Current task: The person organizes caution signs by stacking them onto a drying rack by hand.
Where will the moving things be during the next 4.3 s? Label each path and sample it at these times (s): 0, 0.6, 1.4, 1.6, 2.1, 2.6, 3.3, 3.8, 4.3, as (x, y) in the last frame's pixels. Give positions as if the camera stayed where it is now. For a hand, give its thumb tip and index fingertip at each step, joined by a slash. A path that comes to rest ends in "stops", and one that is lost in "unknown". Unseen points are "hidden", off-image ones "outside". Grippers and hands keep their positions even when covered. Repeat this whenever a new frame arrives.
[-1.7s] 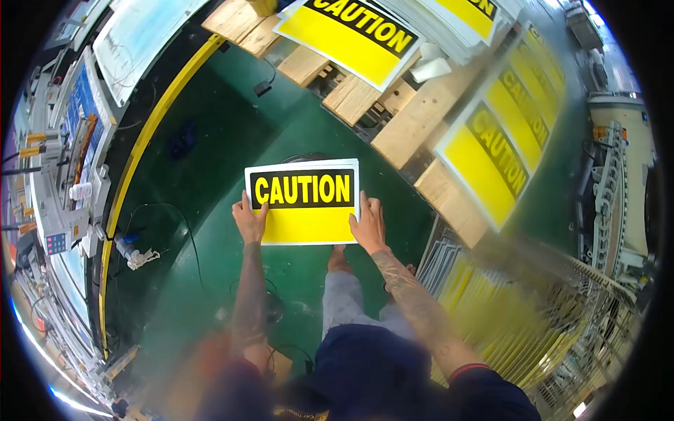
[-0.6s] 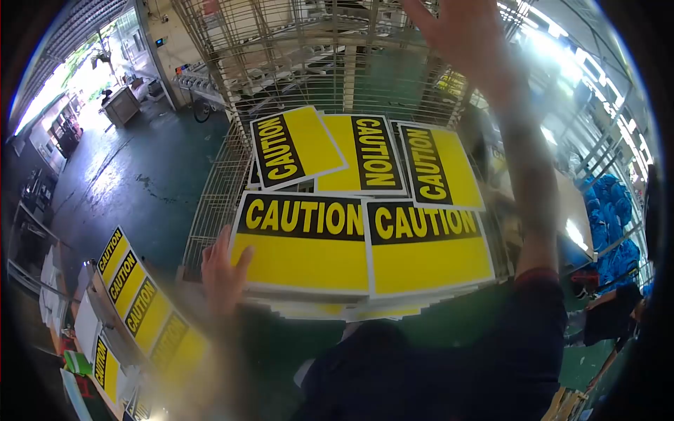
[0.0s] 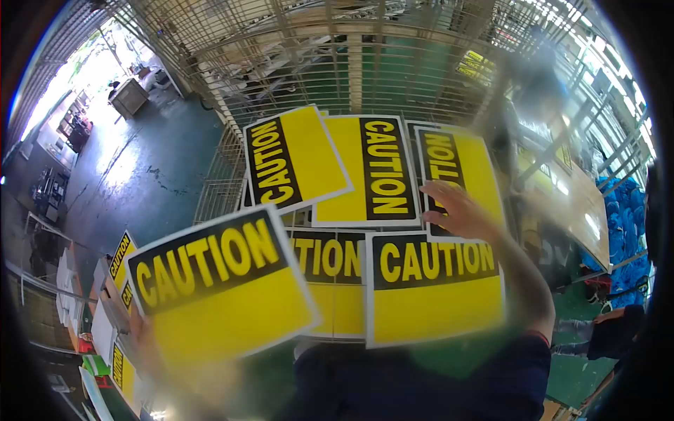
yellow caution sign: (223, 289) (354, 171) (366, 222) (356, 230) (310, 269) (324, 279) (265, 275) stops
yellow caution sign: (295, 160) (295, 160) (299, 149) (269, 174) (234, 238) (259, 252) hidden hidden hidden
yellow caution sign: (366, 172) (366, 172) (366, 172) (366, 172) (366, 172) (366, 172) (366, 172) (368, 170) (356, 130)
left hand: (148, 311)/(137, 289) (249, 190)/(239, 180) (258, 183)/(247, 166) (203, 213)/(201, 184) (198, 272)/(196, 236) (267, 317)/(251, 271) (205, 263)/(196, 229) (336, 163)/(320, 141) (304, 131)/(309, 121)
right hand: (424, 218)/(424, 187) (424, 146)/(417, 119) (437, 175)/(415, 141) (405, 166)/(384, 132) (363, 174)/(375, 135) (330, 298)/(360, 270) (471, 293)/(513, 258) (482, 300)/(498, 272) (470, 306)/(502, 279)

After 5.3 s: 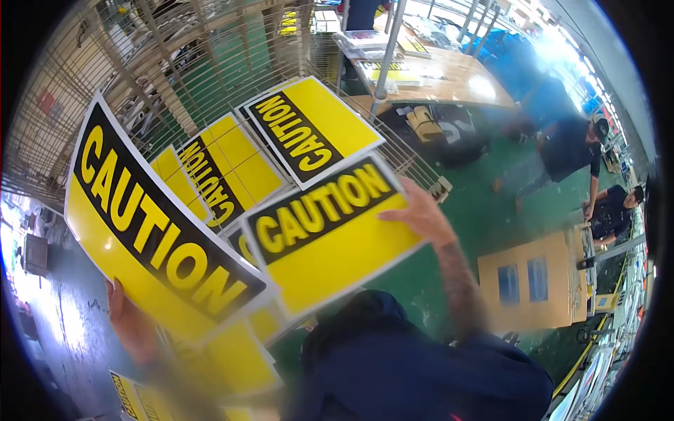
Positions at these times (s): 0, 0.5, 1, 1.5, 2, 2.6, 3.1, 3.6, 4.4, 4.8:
yellow caution sign: (158, 232) (175, 244) (181, 326) (107, 349) hidden hidden hidden hidden hidden hidden
yellow caution sign: (332, 232) (367, 129) (300, 125) (129, 180) (102, 406) (194, 366) (185, 379) (186, 359) outside outside
left hand: (116, 285)/(117, 263) (144, 302)/(137, 282) (184, 386)/(164, 375) (143, 369)/(112, 377) (113, 414)/(98, 403) (235, 409)/(211, 408) (230, 417)/(206, 416) (229, 410)/outside outside outside
right hand: (381, 215)/(395, 179) (364, 88)/(339, 61) (302, 81)/(287, 64) (277, 121)/(248, 98) (159, 327)/(145, 306) (179, 281)/(161, 260) (171, 291)/(142, 252) (191, 269)/(164, 244) (188, 389)/(159, 371) outside

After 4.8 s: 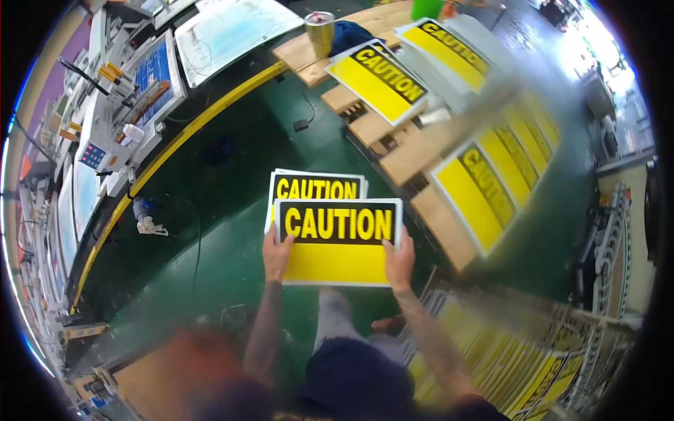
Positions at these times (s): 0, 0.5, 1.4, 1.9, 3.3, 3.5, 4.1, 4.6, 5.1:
yellow caution sign: (338, 242) (318, 216) hidden hidden hidden hidden hidden hidden hidden
yellow caution sign: hidden hidden (537, 399) (536, 390) outside outside hidden hidden hidden
yellow caution sign: hidden hidden outside outside outside outside outside outside (516, 410)
left hand: (291, 236)/(274, 221) (281, 202)/(268, 193) (546, 362)/(551, 355) (561, 359)/(570, 348) unknown
right hand: (386, 241)/(400, 224) (348, 213)/(366, 196) outside unknown

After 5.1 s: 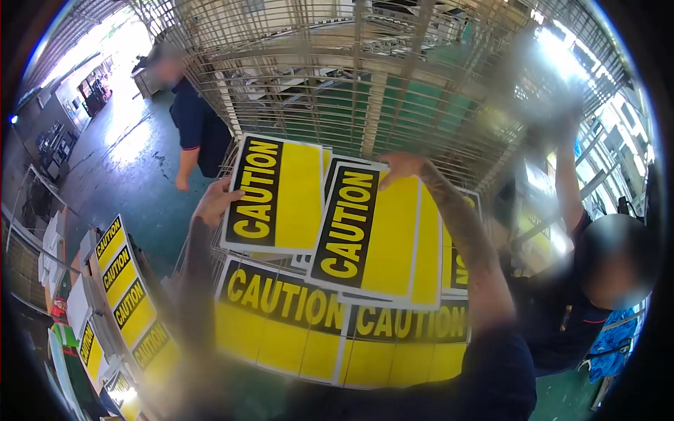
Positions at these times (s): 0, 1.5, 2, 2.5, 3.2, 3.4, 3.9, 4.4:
yellow caution sign: (366, 229) (406, 213) (384, 295) (365, 284) outside outside outside hidden
yellow caution sign: (276, 195) (267, 221) hidden hidden hidden hidden hidden hidden
left hand: (242, 192)/(240, 177) (285, 271)/(228, 206) (293, 298)/(257, 219) (264, 355)/(191, 317) outside outside outside (168, 394)/(160, 384)
right hand: (384, 187)/(380, 160) (523, 218)/(527, 199) (456, 320)/(479, 299) (429, 327)/(446, 308) outside outside outside (400, 358)/(433, 342)

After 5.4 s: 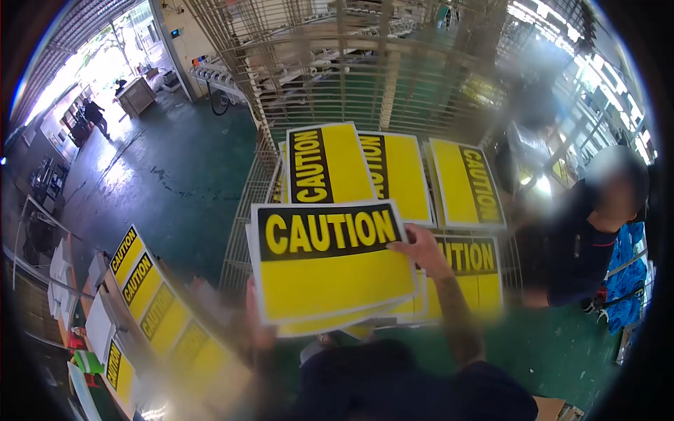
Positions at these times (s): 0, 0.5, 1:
yellow caution sign: (332, 260) (409, 224) (400, 204)
yellow caution sign: (316, 324) (388, 169) (357, 161)
yellow caution sign: (329, 165) (329, 165) (292, 190)
left hand: (260, 290)/(261, 275) (292, 211)/(307, 206) (280, 230)/(272, 227)
right hand: (396, 244)/(398, 231) (470, 197)/(467, 180) (461, 176)/(456, 169)

